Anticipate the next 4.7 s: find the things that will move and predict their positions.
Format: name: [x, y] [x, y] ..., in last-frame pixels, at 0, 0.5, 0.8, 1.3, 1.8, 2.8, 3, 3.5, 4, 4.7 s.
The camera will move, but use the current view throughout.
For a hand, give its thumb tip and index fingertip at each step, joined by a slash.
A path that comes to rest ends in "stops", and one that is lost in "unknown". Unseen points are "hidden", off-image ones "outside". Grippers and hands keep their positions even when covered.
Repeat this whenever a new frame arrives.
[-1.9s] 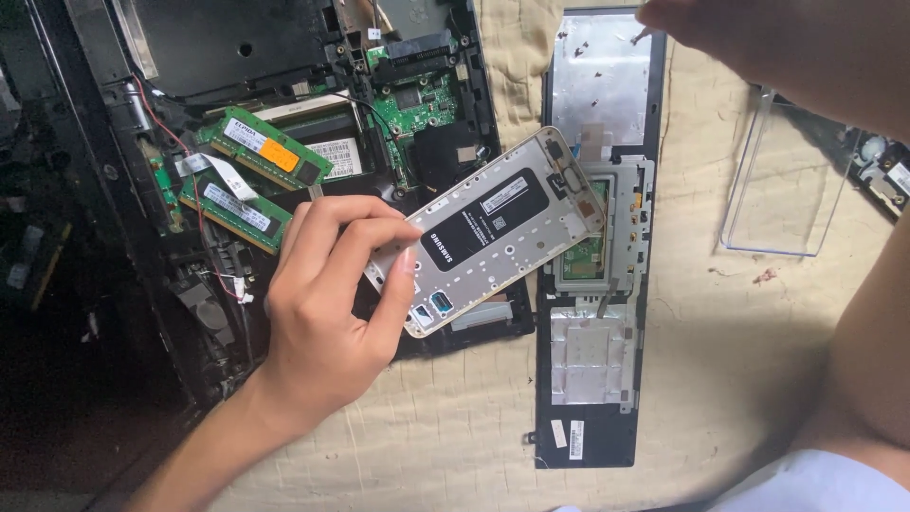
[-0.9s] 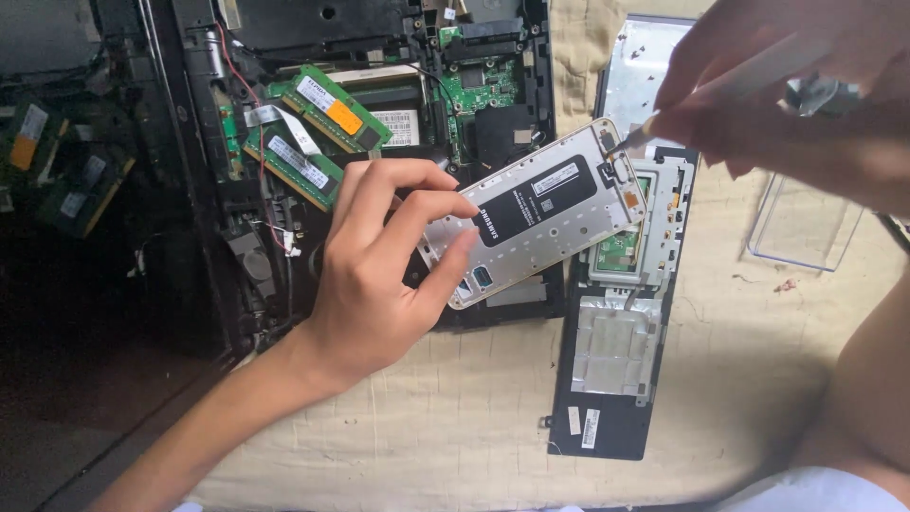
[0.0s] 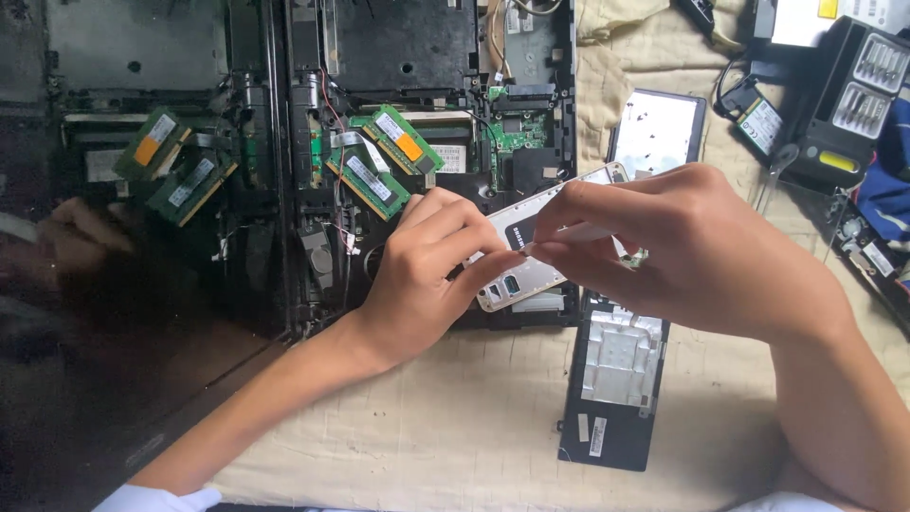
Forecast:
white precision screwdriver: [583, 232] [592, 229] [581, 206] [565, 191] [566, 191] [565, 195] [563, 196] [554, 202] [725, 177] [696, 169]
left hand: [518, 255]/[497, 261] [472, 218]/[471, 228] [492, 213]/[493, 212] [483, 210]/[491, 202] [475, 203]/[483, 206] [479, 207]/[484, 204] [482, 210]/[485, 207] [508, 229]/[474, 169] [446, 209]/[463, 179] [506, 235]/[505, 193]
right hand: [545, 259]/[544, 248] [542, 247]/[550, 241] [535, 228]/[544, 218] [530, 195]/[527, 191] [528, 194]/[527, 195] [521, 196]/[516, 201] [518, 198]/[514, 203] [512, 208]/[517, 205] [671, 186]/[687, 186] [652, 179]/[670, 188]

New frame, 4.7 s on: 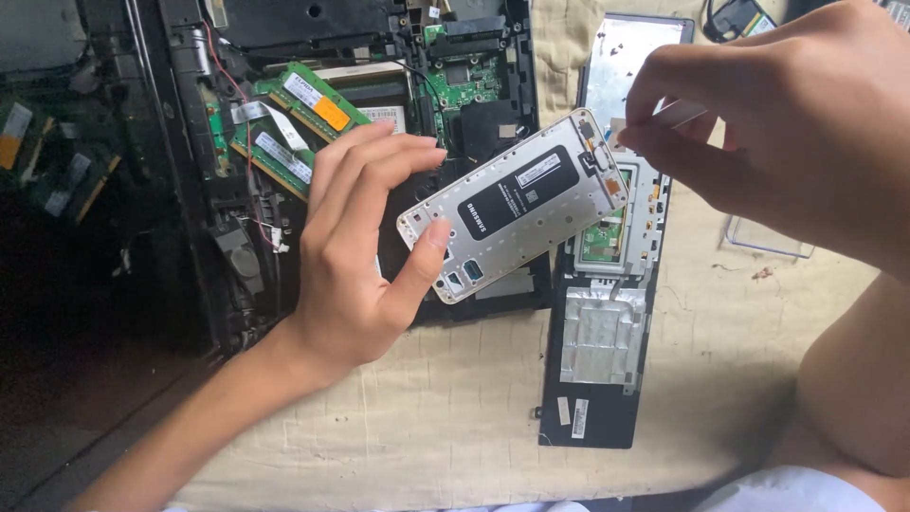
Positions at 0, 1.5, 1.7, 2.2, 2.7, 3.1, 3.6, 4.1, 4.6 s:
white precision screwdriver: [677, 114] [633, 163] [626, 163] [613, 170] [628, 159] [619, 164] [633, 159] stops
left hand: [442, 223]/[438, 167] [506, 276]/[527, 215] [505, 274]/[527, 213] [505, 273]/[527, 211] [508, 270]/[533, 208] [507, 271]/[529, 210] [505, 275]/[525, 214] stops
right hand: [625, 130]/[646, 139] [634, 163]/[638, 168] [628, 161]/[642, 170] [644, 173]/[646, 162] [608, 185]/[645, 157] [632, 176]/[655, 178] [639, 175]/[645, 163] [636, 185]/[635, 157] [616, 202]/[632, 146]

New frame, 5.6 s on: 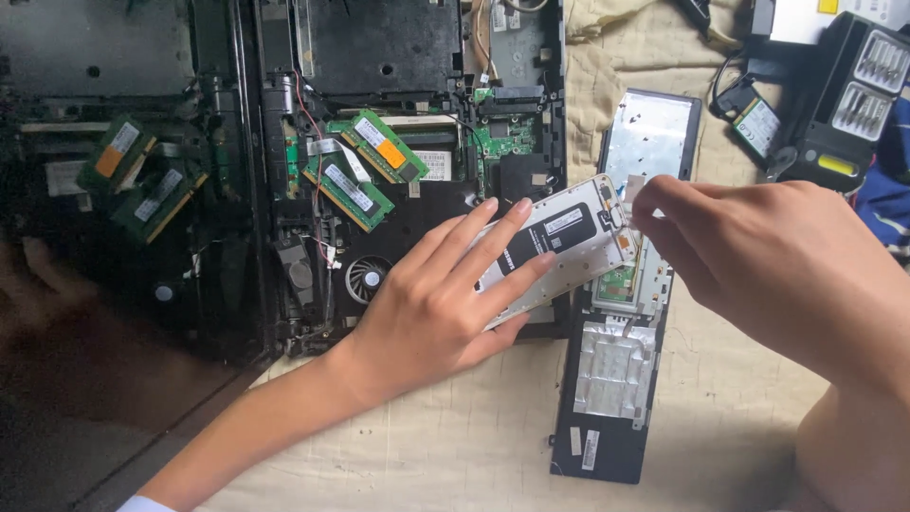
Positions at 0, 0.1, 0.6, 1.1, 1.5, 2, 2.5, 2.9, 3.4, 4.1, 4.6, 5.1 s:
white precision screwdriver: [643, 220] [643, 221] [651, 224] [649, 224] [664, 224] [661, 222] [655, 228] [648, 220] [656, 226] [654, 222] [660, 230] [652, 222]
right hand: [650, 226]/[664, 229] [649, 225]/[662, 229] [651, 237]/[653, 217] [642, 225]/[651, 190] [654, 236]/[648, 188] [650, 240]/[642, 192] [633, 241]/[643, 196] [646, 229]/[650, 199] [655, 242]/[648, 211] [656, 234]/[672, 225] [647, 246]/[647, 214] [655, 232]/[666, 241]

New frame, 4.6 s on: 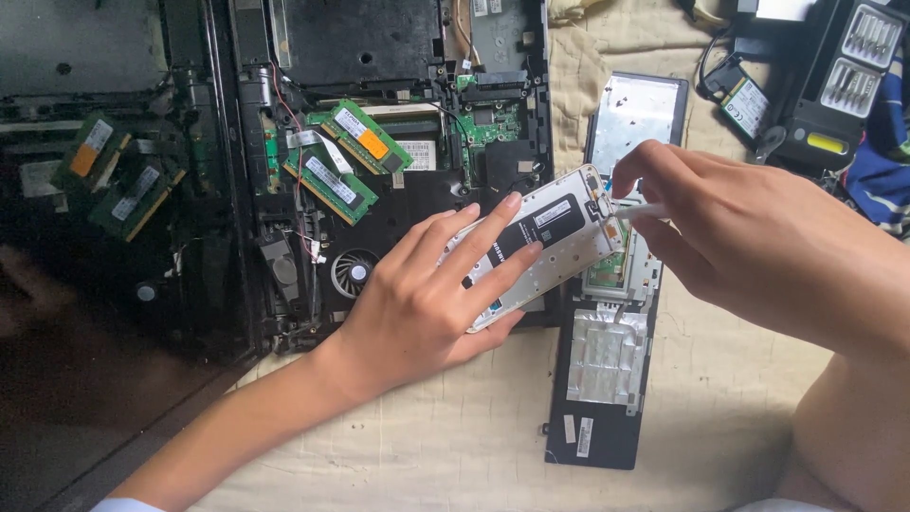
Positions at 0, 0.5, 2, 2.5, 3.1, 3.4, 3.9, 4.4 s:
white precision screwdriver: [647, 210] [639, 203] [649, 210] [635, 214] [642, 210] [637, 211] [626, 203] [642, 213]
right hand: [633, 228]/[634, 195] [642, 213]/[654, 223] [642, 221]/[646, 211] [625, 221]/[639, 227] [625, 222]/[625, 179] [632, 221]/[628, 195] [626, 213]/[620, 210] [642, 230]/[636, 222]

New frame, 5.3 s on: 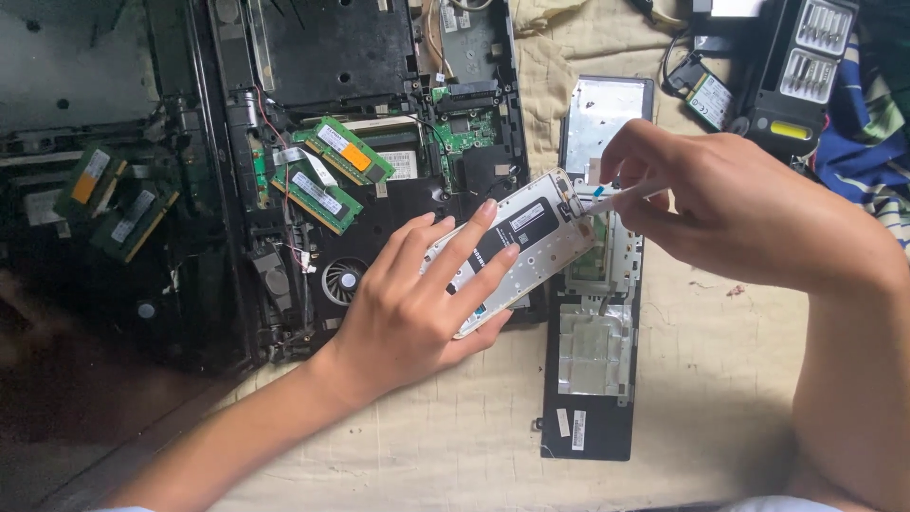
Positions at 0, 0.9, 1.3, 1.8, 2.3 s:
white precision screwdriver: [636, 192] [606, 200] [603, 203] [617, 202] [624, 211]
right hand: [620, 207]/[613, 186] [606, 203]/[591, 213] [593, 220]/[588, 175] [609, 216]/[600, 195] [619, 229]/[608, 203]

